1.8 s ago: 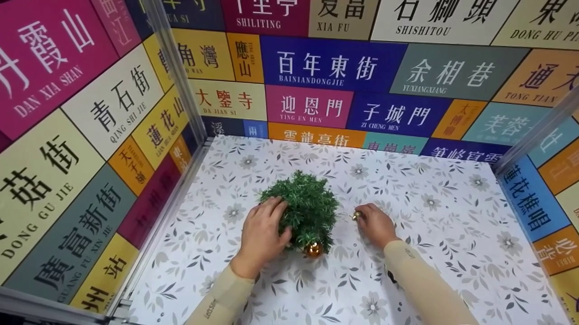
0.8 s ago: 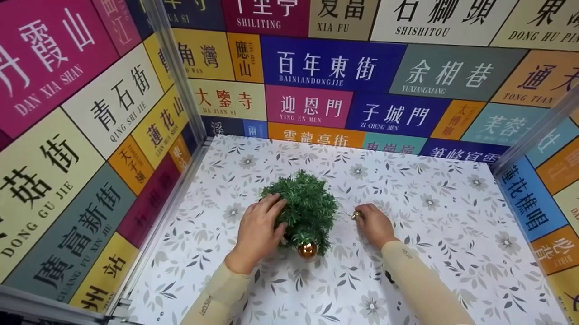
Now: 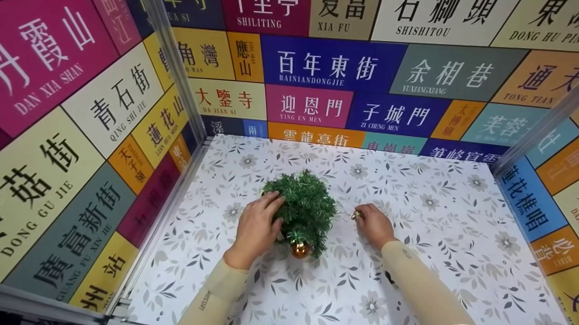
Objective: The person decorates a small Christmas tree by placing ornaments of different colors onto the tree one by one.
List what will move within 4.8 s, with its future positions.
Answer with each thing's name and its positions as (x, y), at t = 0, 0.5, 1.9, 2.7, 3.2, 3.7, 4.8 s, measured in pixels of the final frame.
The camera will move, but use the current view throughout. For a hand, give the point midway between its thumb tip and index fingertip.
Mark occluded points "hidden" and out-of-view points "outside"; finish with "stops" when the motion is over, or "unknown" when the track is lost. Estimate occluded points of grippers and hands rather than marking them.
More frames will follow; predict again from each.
small gold bell ornament: (356, 215) (356, 215) (356, 216) (350, 217) (346, 223) (343, 232) (330, 236)
left hand: (289, 202) (287, 199) (286, 200) (290, 206) (296, 212) (306, 219) (324, 234)
right hand: (362, 209) (361, 209) (362, 209) (355, 213) (350, 219) (348, 228) (337, 234)

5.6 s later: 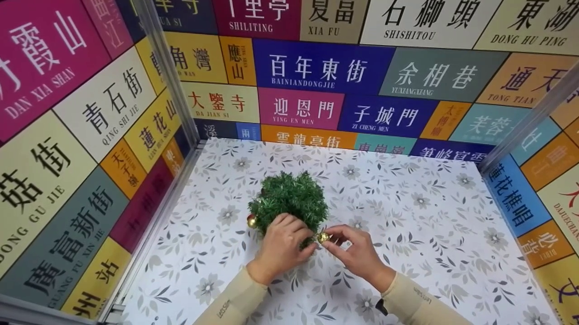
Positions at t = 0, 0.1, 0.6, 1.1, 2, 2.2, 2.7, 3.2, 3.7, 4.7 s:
small gold bell ornament: (323, 237) (323, 238) (323, 237) (323, 237) (322, 238) (324, 238) (323, 242) (319, 245) (315, 244) (312, 245)

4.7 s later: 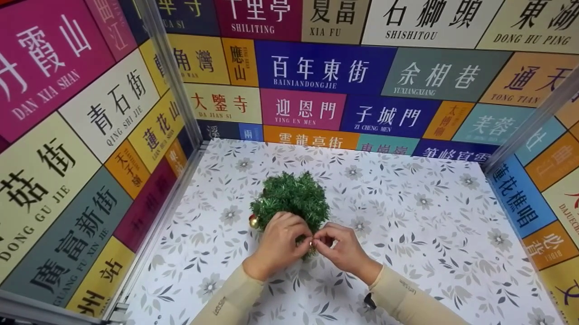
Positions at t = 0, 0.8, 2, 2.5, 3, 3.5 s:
right hand: (319, 236) (328, 229) stops

